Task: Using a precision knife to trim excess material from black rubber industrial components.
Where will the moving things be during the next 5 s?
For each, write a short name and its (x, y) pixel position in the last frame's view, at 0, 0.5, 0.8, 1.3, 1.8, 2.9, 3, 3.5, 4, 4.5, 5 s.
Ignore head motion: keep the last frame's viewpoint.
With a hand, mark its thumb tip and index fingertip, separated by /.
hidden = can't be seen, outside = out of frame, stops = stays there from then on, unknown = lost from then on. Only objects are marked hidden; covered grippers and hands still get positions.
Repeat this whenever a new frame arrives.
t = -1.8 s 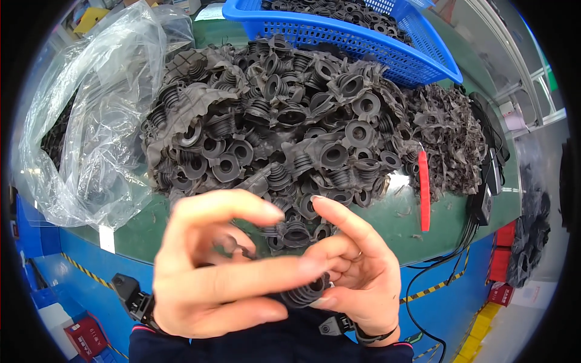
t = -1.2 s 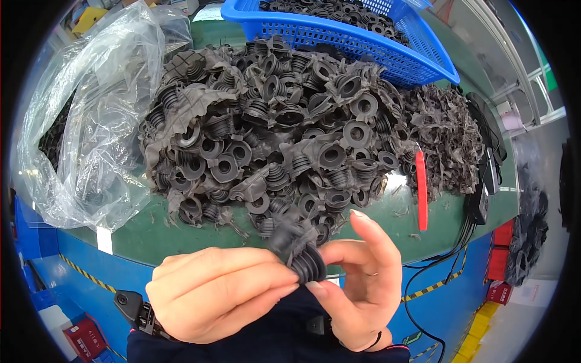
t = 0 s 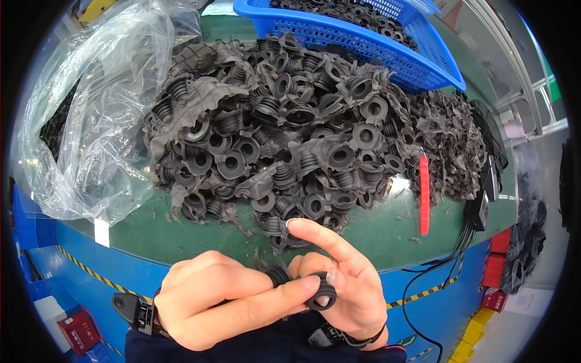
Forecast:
black ribbed rubber boot: (320, 290) (302, 254) (316, 273) (358, 276) (340, 280) hidden hidden hidden hidden hidden (347, 274)
black ribbed rubber boot: (277, 276) (263, 256) (273, 259) (291, 264) (309, 268) (299, 276) (303, 274) (303, 283) (317, 289) (294, 251) (297, 247)
left hand: (284, 308)/(304, 290) (261, 264)/(296, 255) (256, 232)/(266, 222) (275, 269)/(278, 269) (289, 279)/(282, 276) (250, 238)/(252, 232) (251, 240)/(249, 230) (266, 279)/(285, 275) (282, 283)/(299, 274) (256, 256)/(266, 262) (266, 250)/(274, 244)
right hand: (338, 278)/(297, 220) (303, 274)/(320, 268) (308, 285)/(325, 280) (357, 285)/(369, 272) (331, 279)/(335, 242) (305, 265)/(278, 221) (308, 264)/(281, 222) (307, 265)/(292, 222) (315, 254)/(294, 209) (305, 272)/(316, 256) (301, 264)/(312, 247)

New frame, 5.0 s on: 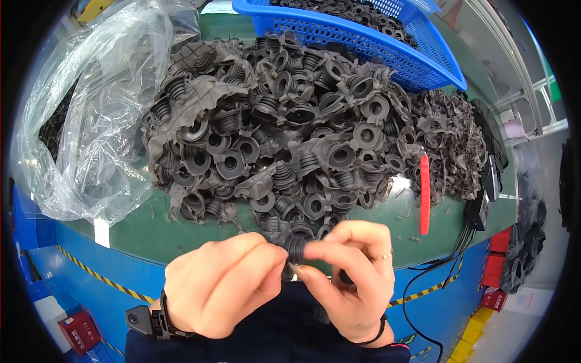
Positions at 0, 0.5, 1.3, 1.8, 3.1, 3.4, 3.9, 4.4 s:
black ribbed rubber boot: (296, 250) (302, 277) (319, 274) (343, 262) (322, 294) (324, 280) (312, 297) (351, 284)
left hand: (265, 253)/(272, 248) (240, 227)/(248, 225) (272, 276)/(298, 273) (259, 262)/(265, 249) (304, 298)/(297, 279) (292, 290)/(310, 287) (225, 200)/(226, 203) (286, 283)/(293, 252)
right hand: (300, 267)/(311, 250) (305, 287)/(312, 284) (317, 287)/(327, 280) (322, 285)/(348, 269) (310, 306)/(332, 293) (308, 294)/(329, 283) (307, 303)/(319, 297) (356, 286)/(334, 278)

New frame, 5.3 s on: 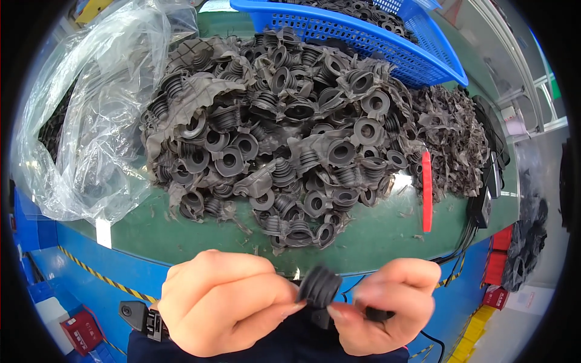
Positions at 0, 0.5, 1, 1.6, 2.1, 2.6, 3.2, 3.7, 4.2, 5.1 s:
black ribbed rubber boot: (319, 287) (309, 292) (321, 280) (314, 305) (318, 289) (312, 287) (308, 287) (327, 295) (317, 303) (306, 307)
black ribbed rubber boot: hidden (214, 339) hidden hidden hidden hidden hidden (221, 282) hidden hidden
left hand: (291, 299)/(275, 295) (296, 309)/(293, 301) (276, 288)/(303, 282) (244, 237)/(249, 223) (286, 310)/(298, 300) (229, 205)/(234, 204) (305, 304)/(297, 263) (279, 336)/(251, 221) (302, 322)/(293, 302) (278, 315)/(286, 302)
right hand: (315, 308)/(378, 288) (317, 304)/(337, 297) (312, 295)/(326, 290) (316, 312)/(331, 298) (310, 305)/(327, 298) (309, 298)/(321, 294) (340, 308)/(321, 298) (337, 295)/(333, 284) (330, 304)/(338, 289) (306, 310)/(319, 304)

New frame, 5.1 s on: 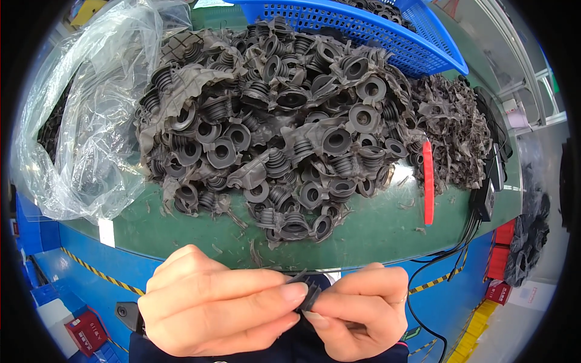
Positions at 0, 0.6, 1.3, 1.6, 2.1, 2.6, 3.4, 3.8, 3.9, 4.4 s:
black ribbed rubber boot: hidden hidden hidden hidden hidden hidden (323, 248) (336, 258) (336, 263) (341, 250)
black ribbed rubber boot: (310, 295) (313, 281) (317, 260) (329, 288) (330, 292) (350, 283) (328, 273) (329, 294) (328, 298) (315, 275)
black ribbed rubber boot: hidden (210, 261) (208, 270) (207, 274) (225, 271) (246, 268) (318, 282) (348, 286) (348, 289) hidden
left hand: (281, 303)/(290, 288) (261, 259)/(257, 245) (254, 226)/(272, 223) (253, 269)/(242, 276) (283, 295)/(276, 255) (276, 308)/(262, 242) (281, 328)/(240, 230) (222, 261)/(219, 213) (226, 269)/(221, 224) (309, 343)/(287, 298)
right hand: (309, 299)/(323, 292) (312, 295)/(330, 289) (317, 279)/(323, 284) (322, 293)/(344, 293) (323, 299)/(345, 298) (371, 248)/(334, 271) (359, 221)/(294, 218) (384, 232)/(299, 220) (387, 238)/(296, 223) (349, 265)/(317, 212)

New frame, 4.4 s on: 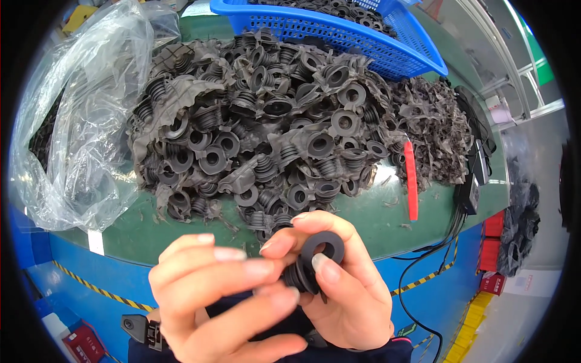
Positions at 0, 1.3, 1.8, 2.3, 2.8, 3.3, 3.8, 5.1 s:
black ribbed rubber boot: (322, 250) (336, 286) (342, 292) (348, 298) (353, 302) (341, 279) hidden hidden
black ribbed rubber boot: (300, 277) (313, 297) (320, 299) (317, 294) (317, 297) (318, 294) (302, 298) (292, 299)
left hand: (302, 344)/(274, 301) (304, 324)/(282, 286) (289, 326)/(264, 308) (204, 247)/(212, 234) (272, 296)/(277, 295) (254, 288)/(238, 248) (293, 320)/(279, 274) (294, 316)/(263, 300)
right hand: (331, 264)/(296, 215) (337, 307)/(299, 254) (326, 317)/(321, 266) (331, 314)/(321, 261) (313, 302)/(332, 281) (322, 304)/(305, 266) (329, 301)/(325, 243) (315, 297)/(312, 292)

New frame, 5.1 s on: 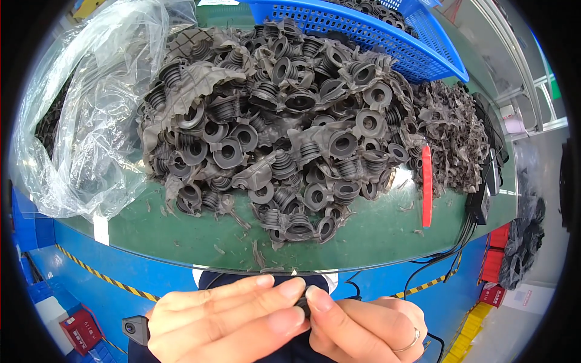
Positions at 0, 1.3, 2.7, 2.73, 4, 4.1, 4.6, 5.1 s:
black ribbed rubber boot: hidden (354, 288) (362, 296) (359, 298) hidden hidden hidden hidden
black ribbed rubber boot: (304, 306) (320, 298) (327, 309) (324, 313) (240, 270) (261, 276) (303, 321) (298, 299)
red precision knife: (427, 185) (427, 185) (427, 185) (427, 185) (427, 185) (427, 185) (480, 190) hidden
left hand: (303, 322)/(277, 309) (296, 334)/(282, 295) (242, 256)/(239, 236) (279, 294)/(261, 261) (241, 289)/(225, 264) (256, 296)/(242, 271) (278, 331)/(263, 312) (279, 314)/(266, 287)
right hand: (327, 304)/(328, 301) (328, 330)/(319, 273) (322, 325)/(322, 248) (325, 330)/(320, 235) (442, 135)/(447, 119) (431, 173)/(442, 161) (463, 174)/(470, 140) (520, 204)/(477, 154)

